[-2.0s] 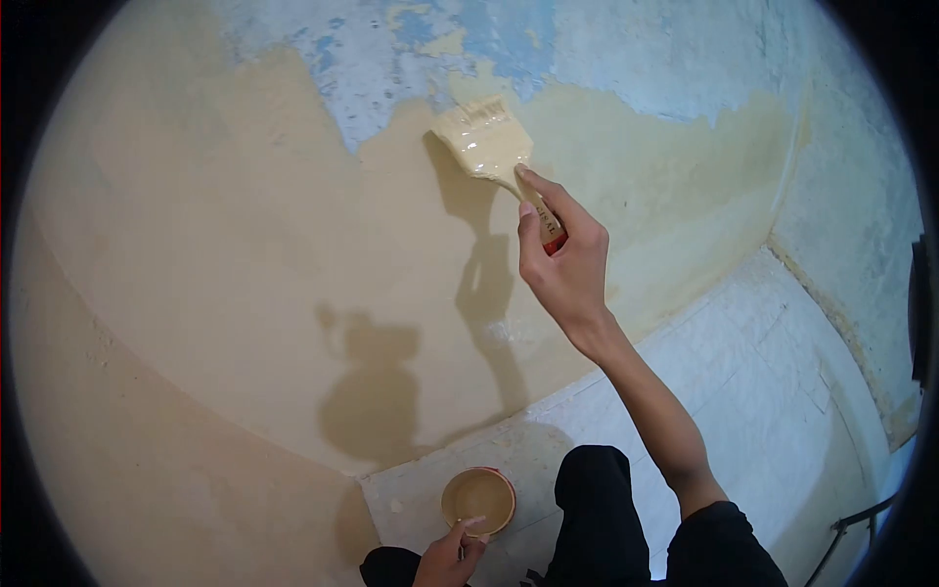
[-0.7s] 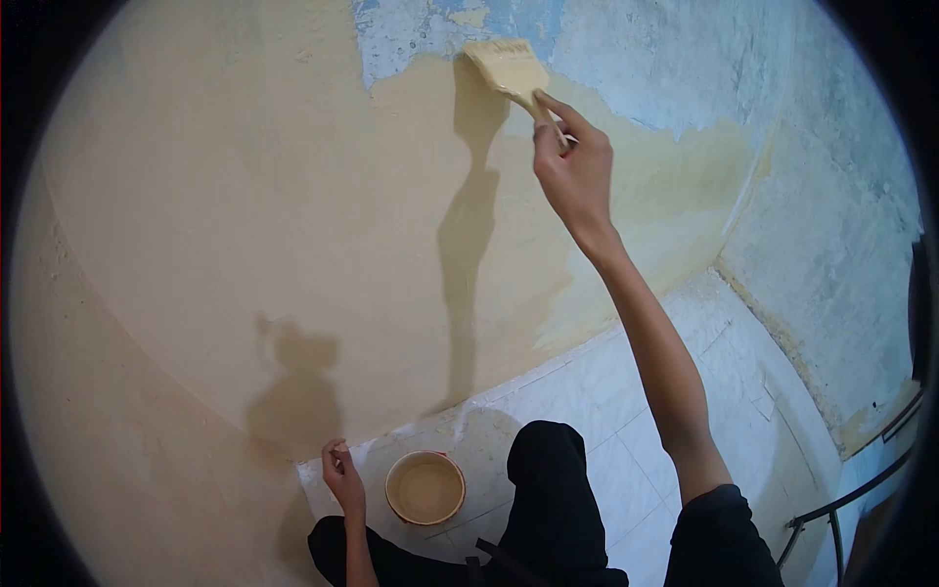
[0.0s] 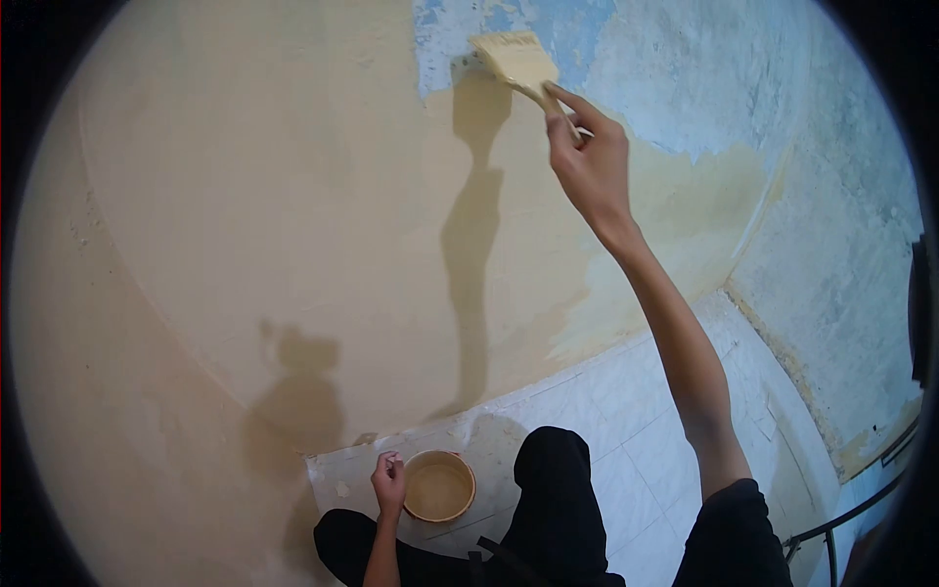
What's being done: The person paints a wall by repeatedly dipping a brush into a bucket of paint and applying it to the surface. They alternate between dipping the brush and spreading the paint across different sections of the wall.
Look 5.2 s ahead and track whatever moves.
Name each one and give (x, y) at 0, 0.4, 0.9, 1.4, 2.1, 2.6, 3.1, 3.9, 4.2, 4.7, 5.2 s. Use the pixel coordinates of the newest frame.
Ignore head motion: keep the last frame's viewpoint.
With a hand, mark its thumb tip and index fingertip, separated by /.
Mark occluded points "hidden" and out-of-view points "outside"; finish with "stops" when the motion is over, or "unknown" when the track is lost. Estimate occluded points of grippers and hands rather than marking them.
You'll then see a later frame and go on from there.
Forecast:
wide paint brush: (531, 76) (503, 142) (456, 131) outside (410, 169) (386, 77) (406, 242) (433, 483) (425, 484) stops
left hand: (396, 458)/(394, 457) (361, 455)/(362, 456) (360, 458)/(361, 458) (372, 448)/(373, 448) (362, 453)/(366, 451) (360, 452)/(363, 450) (362, 453)/(369, 454) (371, 427)/(374, 427) (341, 430)/(350, 428) (331, 441)/(339, 437) (318, 440)/(329, 435)
right hand: (559, 121)/(553, 95) (539, 176)/(532, 156) (486, 166)/(474, 143) (488, 7)/outside (464, 213)/(431, 170) (427, 127)/(409, 94) (474, 288)/(436, 248) (446, 484)/(449, 482) (443, 484)/(444, 482) (438, 492)/(437, 491) (437, 491)/(439, 489)

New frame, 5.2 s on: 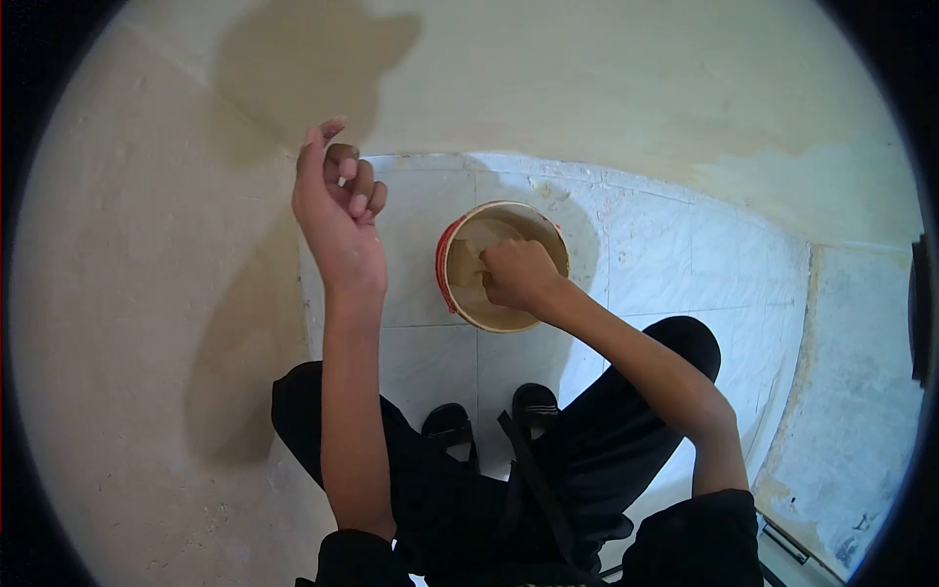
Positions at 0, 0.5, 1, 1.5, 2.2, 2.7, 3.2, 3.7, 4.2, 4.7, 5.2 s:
wide paint brush: (474, 264) (472, 266) (502, 256) (546, 258) (570, 239) hidden hidden hidden hidden hidden hidden
left hand: (314, 137)/(345, 126) (292, 137)/(323, 127) (334, 108)/(372, 101) (363, 101)/(392, 101) (356, 182)/(392, 185) unknown
right hand: (496, 278)/(499, 273) (492, 278)/(495, 274) (541, 268)/(541, 251) (588, 254)/(599, 278) (615, 269)/(626, 269) unknown

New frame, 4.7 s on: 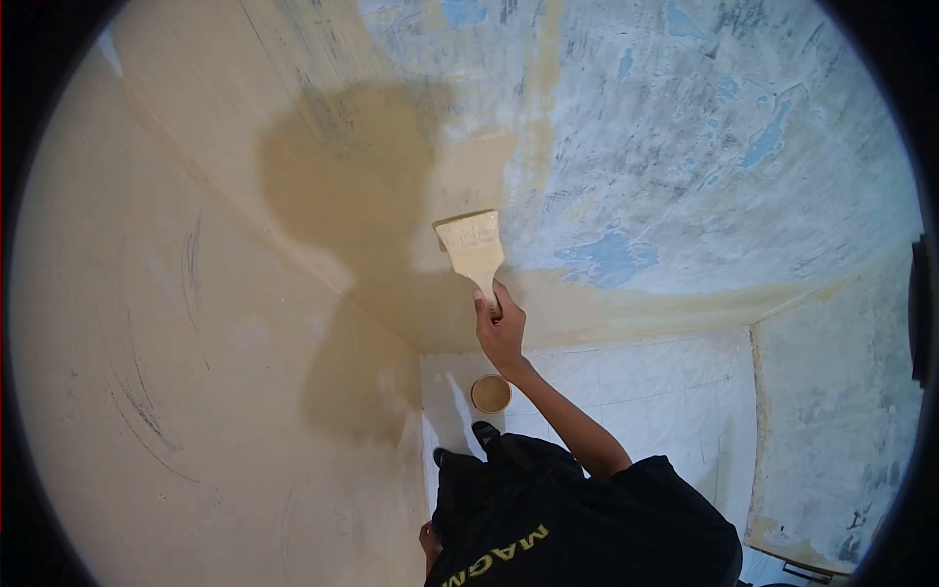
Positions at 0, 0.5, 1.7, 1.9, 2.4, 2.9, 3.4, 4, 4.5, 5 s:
wide paint brush: (477, 257) (485, 235) (481, 281) (500, 232) (493, 306) (487, 290) (479, 305) (482, 267) (483, 296) (481, 319)
left hand: (427, 520)/(431, 520) (426, 510)/(428, 510) (424, 514)/(429, 513) (428, 518)/(432, 517) (433, 532)/(438, 531) (447, 510)/(450, 508) (421, 496)/(423, 496) (421, 493)/(421, 491) (423, 507)/(423, 505) (425, 506)/(426, 503)
right hand: (478, 292)/(479, 280) (482, 271)/(480, 264) (489, 315)/(494, 327) (496, 273)/(496, 285) (495, 330)/(501, 346) (488, 313)/(491, 326) (481, 320)/(480, 332) (489, 298)/(482, 316) (486, 315)/(482, 325) (485, 333)/(480, 346)

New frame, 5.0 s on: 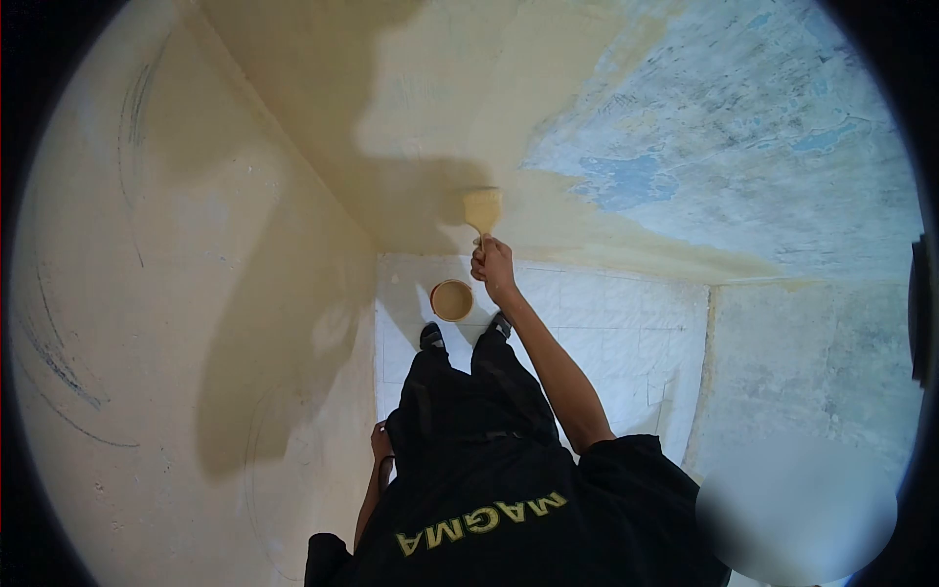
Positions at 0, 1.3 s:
wide paint brush: (483, 216) (581, 148)
right hand: (485, 232)/(477, 245) (582, 190)/(555, 201)

